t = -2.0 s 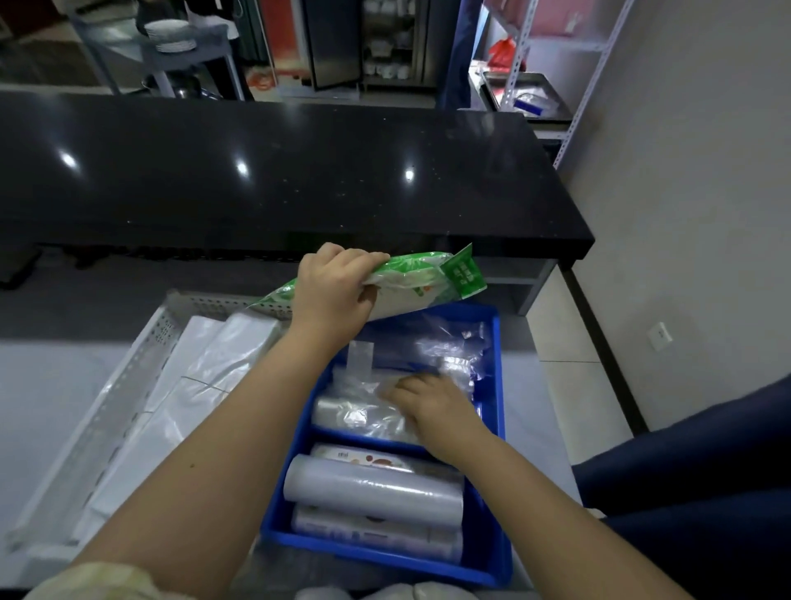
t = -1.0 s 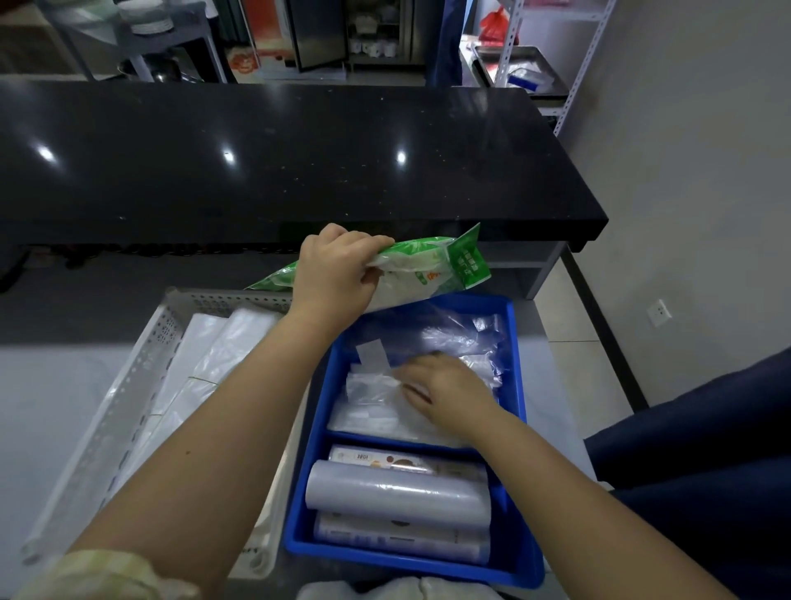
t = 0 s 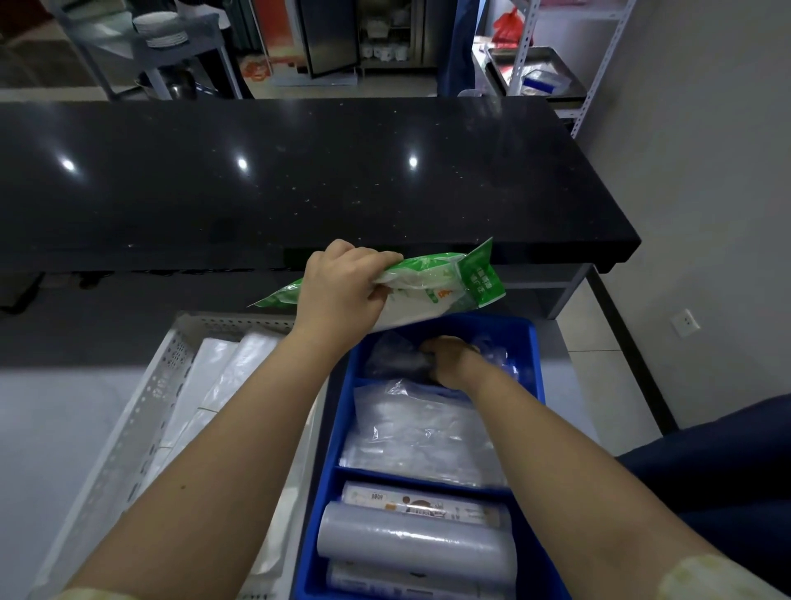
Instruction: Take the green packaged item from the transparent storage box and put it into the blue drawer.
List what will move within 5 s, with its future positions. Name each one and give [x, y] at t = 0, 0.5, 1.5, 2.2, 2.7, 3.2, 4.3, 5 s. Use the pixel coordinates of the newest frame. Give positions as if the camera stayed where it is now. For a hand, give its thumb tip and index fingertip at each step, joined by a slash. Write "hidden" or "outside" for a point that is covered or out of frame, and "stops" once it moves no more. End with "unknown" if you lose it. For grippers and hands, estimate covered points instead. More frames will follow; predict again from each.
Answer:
green and white plastic package: [398, 286] [443, 284] [446, 319] [432, 319] stops
crumpled clear plastic bag: [430, 359] [467, 362] [538, 395] [439, 337] [443, 363] [442, 362] [442, 357] [438, 356]
left hand: [376, 286]/[394, 254] [432, 274]/[449, 243] [441, 325]/[453, 273] [408, 379]/[426, 354] [421, 380]/[423, 378] [413, 388]/[428, 377] [409, 354]/[422, 344] [417, 447]/[430, 436]
right hand: [435, 369]/[419, 357] [475, 396]/[462, 371] [543, 418]/[523, 402] [447, 366]/[438, 350] [464, 382]/[465, 385] [487, 380]/[469, 369] [477, 355]/[473, 348] [453, 457]/[459, 444]

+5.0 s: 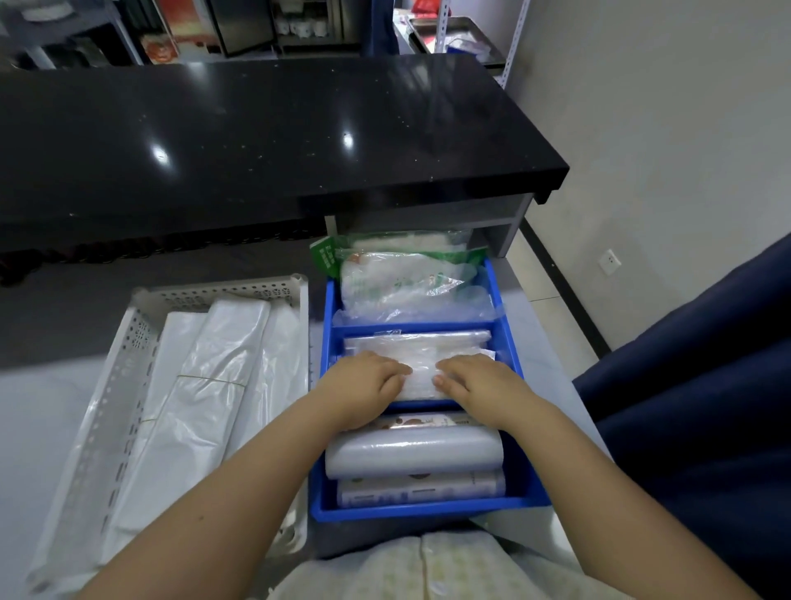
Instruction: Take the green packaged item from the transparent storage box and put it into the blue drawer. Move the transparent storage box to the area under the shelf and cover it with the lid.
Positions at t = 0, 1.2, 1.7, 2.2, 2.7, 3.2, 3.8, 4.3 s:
stack of clear plastic bags: [418, 365] [422, 345] stops
left hand: [402, 373]/[412, 366] [381, 403]/[375, 360] [313, 541]/[302, 478] outside unknown
right hand: [435, 376]/[438, 369] [443, 383]/[430, 356] [397, 493]/[376, 459] outside unknown

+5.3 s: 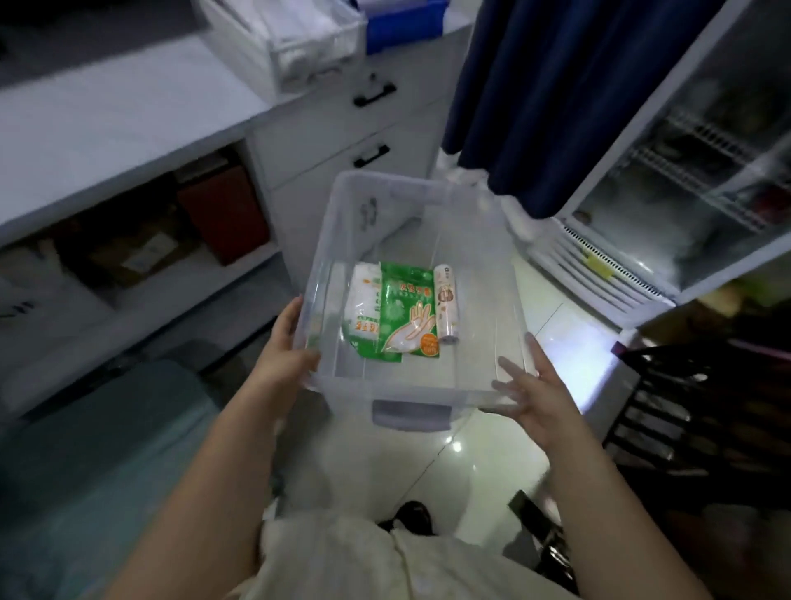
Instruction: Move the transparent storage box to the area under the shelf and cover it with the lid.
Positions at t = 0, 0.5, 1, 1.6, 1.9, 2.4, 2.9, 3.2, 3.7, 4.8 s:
transparent storage box: [414, 297] [518, 189] [552, 87] outside outside outside outside outside outside outside
left hand: [329, 356]/[308, 298] [481, 182]/[465, 142] [508, 63]/[504, 32] outside outside outside outside outside outside outside
right hand: [500, 368]/[523, 336] [612, 224]/[634, 203] [625, 84]/[640, 66] outside outside outside outside outside outside outside

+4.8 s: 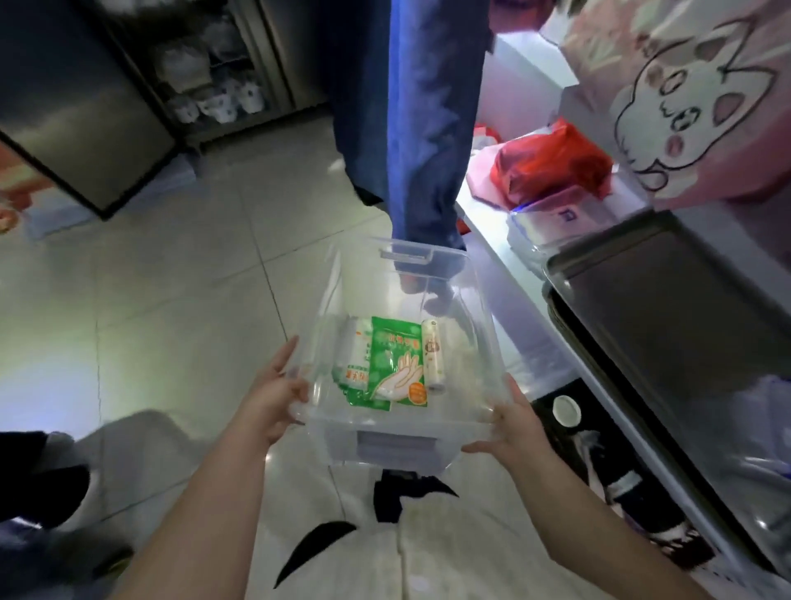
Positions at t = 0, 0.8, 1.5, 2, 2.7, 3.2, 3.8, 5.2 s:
transparent storage box: [398, 353] [438, 293] [487, 301] [480, 284] [478, 278] stops
transparent plastic lid: hidden [532, 371] [532, 371] [532, 371] [532, 371] [522, 351] [506, 355] [450, 319]
left hand: [302, 400]/[300, 339] [365, 242]/[387, 225] [438, 243]/[446, 248] [446, 282]/[459, 275] [543, 414]/[562, 373] [492, 363]/[543, 361] [468, 353]/[514, 344] [376, 283]/[404, 274]
right hand: [483, 410]/[490, 370] [429, 340]/[470, 323] [484, 337]/[505, 342] [467, 393]/[469, 387] [486, 403]/[482, 398] [483, 372]/[482, 365] [468, 399]/[475, 403] [385, 394]/[411, 403]

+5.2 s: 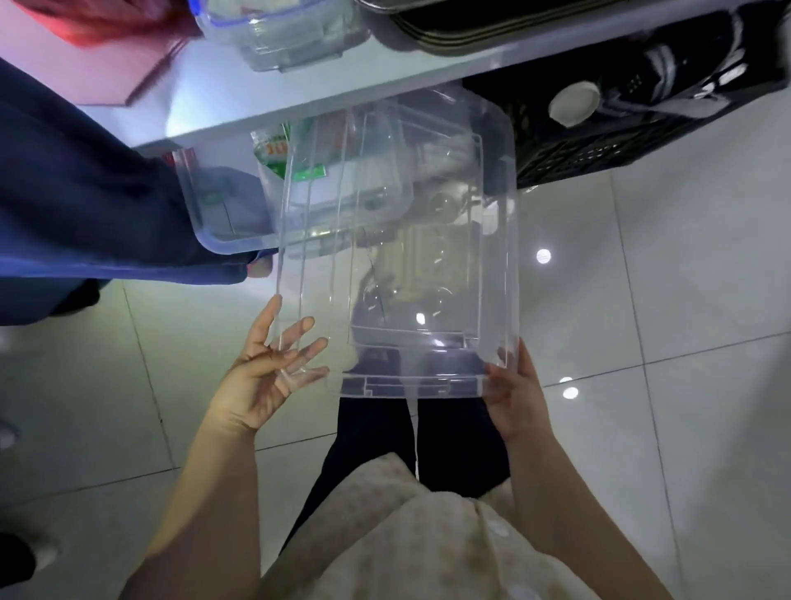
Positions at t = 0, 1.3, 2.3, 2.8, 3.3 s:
transparent plastic lid: [398, 241] [299, 185] [293, 166] [286, 166] [252, 164]
left hand: [296, 356]/[285, 299] [217, 242]/[235, 248] [297, 251]/[297, 202] [303, 232]/[295, 205] [359, 184]/[366, 138]
right hand: [483, 370]/[499, 331] [421, 220]/[415, 214] [341, 214]/[326, 191] [347, 219]/[333, 197] [434, 175]/[433, 131]

